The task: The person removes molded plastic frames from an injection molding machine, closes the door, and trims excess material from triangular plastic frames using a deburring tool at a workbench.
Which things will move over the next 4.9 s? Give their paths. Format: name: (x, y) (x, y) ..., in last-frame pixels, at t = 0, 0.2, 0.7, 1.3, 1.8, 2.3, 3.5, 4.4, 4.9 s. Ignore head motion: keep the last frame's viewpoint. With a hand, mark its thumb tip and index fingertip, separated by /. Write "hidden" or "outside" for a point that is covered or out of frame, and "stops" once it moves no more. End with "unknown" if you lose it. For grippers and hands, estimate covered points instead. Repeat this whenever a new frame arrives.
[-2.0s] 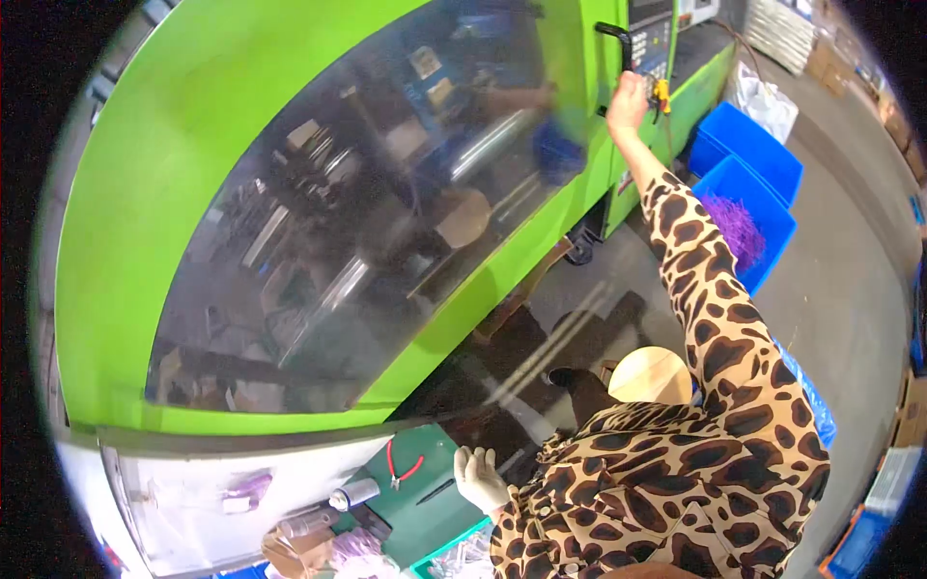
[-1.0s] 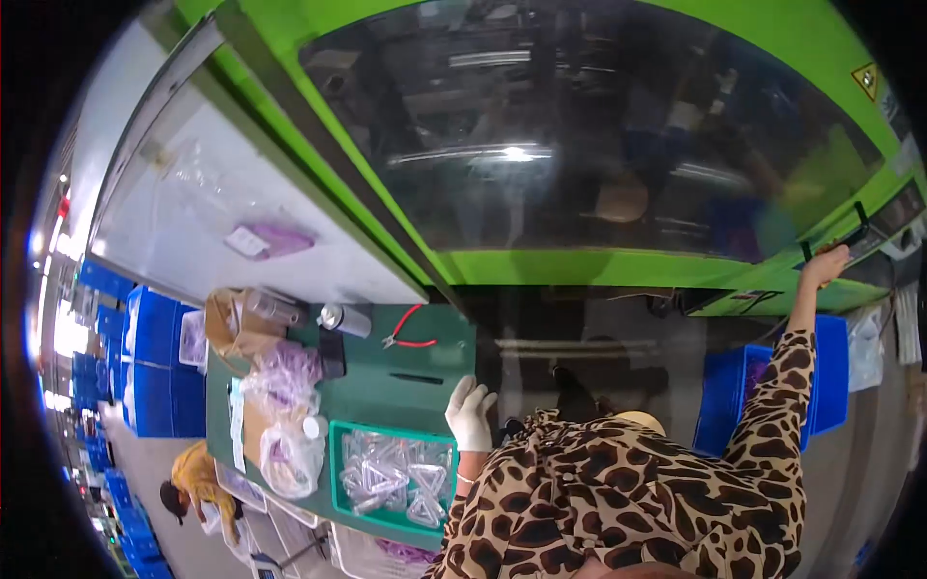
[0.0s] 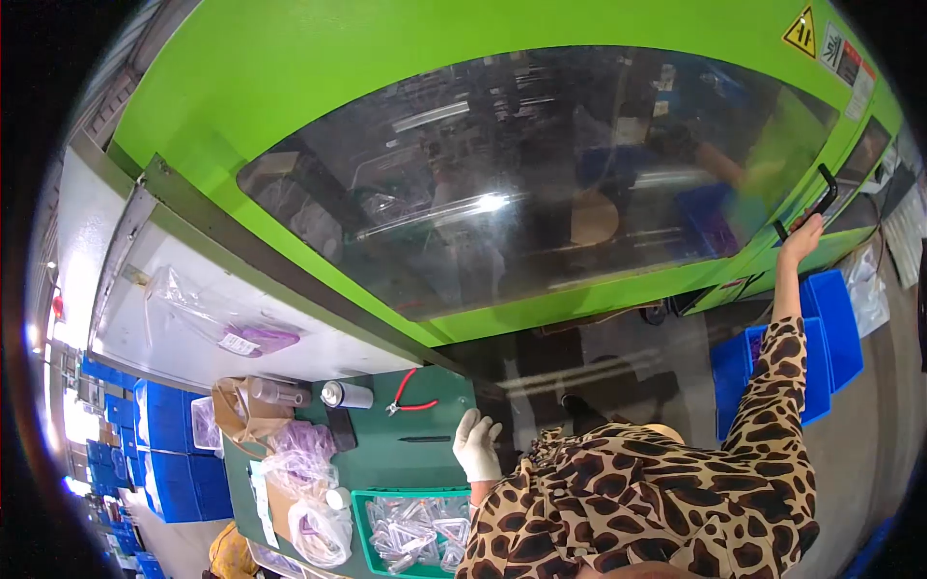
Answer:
green sliding machine door with window: (536, 181) (528, 184) (531, 183) (536, 184) (536, 184) (536, 182) (536, 180) (534, 183) (522, 167)
left hand: (482, 423)/(473, 411) (478, 421)/(469, 410) (473, 419)/(464, 407) (479, 415)/(470, 403) (485, 414)/(478, 400) (496, 414)/(481, 400) (503, 421)/(492, 409) (497, 427)/(486, 415) (539, 382)/(528, 370)
right hand: (819, 217)/(805, 212) (816, 215)/(803, 211) (817, 215)/(805, 209) (816, 216)/(805, 209) (816, 217)/(805, 209) (816, 217)/(807, 209) (814, 216)/(805, 209) (811, 214)/(802, 207) (755, 226)/(746, 215)

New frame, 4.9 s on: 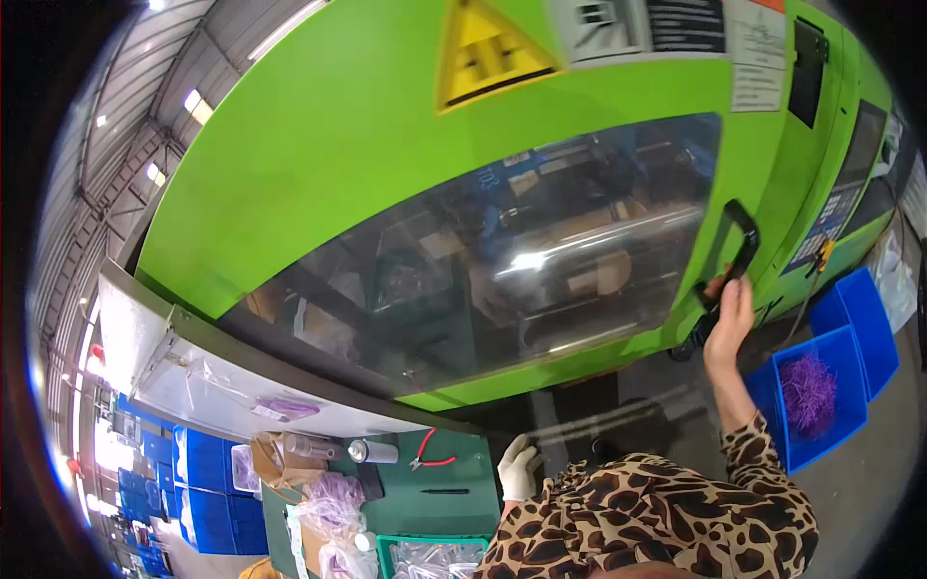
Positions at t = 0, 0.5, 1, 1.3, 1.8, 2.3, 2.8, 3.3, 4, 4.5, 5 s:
green sliding machine door with window: (485, 261) (356, 290) (300, 329) (296, 336) (308, 341) (303, 350) (302, 336) (279, 347) (374, 305) (473, 302) (473, 302)
purple plastic sprue runner: hidden (647, 98) (647, 98) (647, 98) (678, 154) (705, 221) (725, 293) hidden hidden hidden hidden
purple triangular plastic frame: hidden hidden hidden hidden (521, 145) (521, 145) (521, 145) (520, 148) (576, 253) (475, 481) (469, 488)
left hand: (529, 449)/(523, 436) (531, 414)/(504, 397) (483, 375)/(459, 362) (479, 363)/(442, 355) (477, 369)/(444, 360) (473, 369)/(440, 358) (475, 363)/(445, 352) (477, 367)/(442, 355) (512, 406)/(483, 395) (478, 480)/(464, 475) (460, 494)/(445, 498)
right hand: (734, 283)/(725, 271) (562, 380)/(553, 331) (566, 283)/(558, 284) (559, 290)/(552, 292) (641, 107)/(639, 102) (639, 99)/(638, 99) (735, 297)/(737, 291) (531, 148)/(530, 153) (580, 232)/(580, 237) (491, 476)/(486, 469) (582, 401)/(581, 402)

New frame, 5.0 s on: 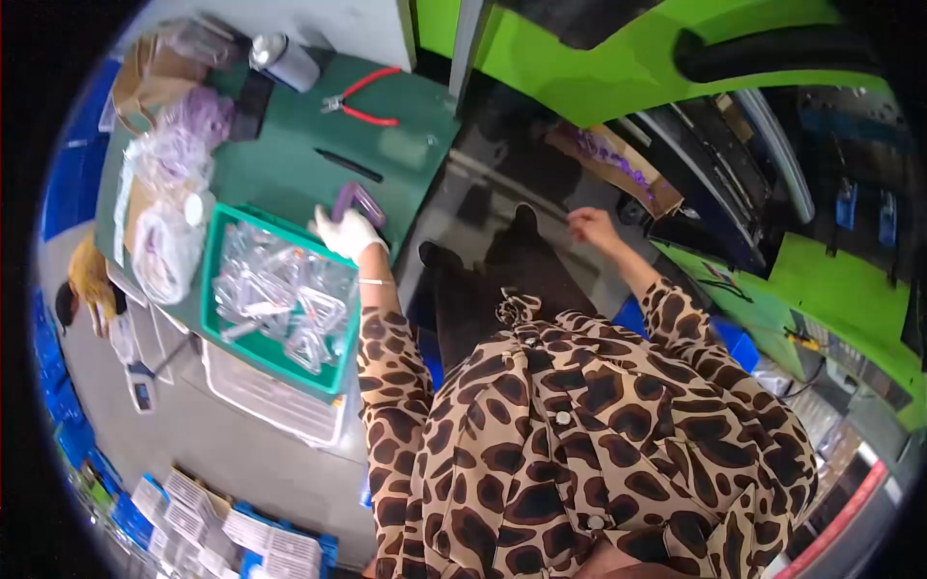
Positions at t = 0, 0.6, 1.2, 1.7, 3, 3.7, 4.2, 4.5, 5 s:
purple triangular plastic frame: (358, 208) (314, 247) stops
purple triangular plastic frame: hidden hidden (495, 218) (196, 250) (198, 298) (185, 304) (173, 278) stops
left hand: (345, 213)/(320, 206) (387, 300)/(361, 290) (408, 301)/(389, 284) (256, 385)/(237, 368) (137, 376)/(127, 359) (221, 451)/(208, 443) (218, 448)/(207, 439) (202, 437)/(191, 425) (232, 246)/(229, 222)
right hand: (571, 219)/(566, 219) (614, 173)/(616, 165) (528, 206)/(523, 195) (264, 194)/(262, 182) (258, 234)/(255, 225) (245, 247)/(244, 234) (239, 187)/(233, 174) (226, 227)/(222, 217) (596, 285)/(594, 285)

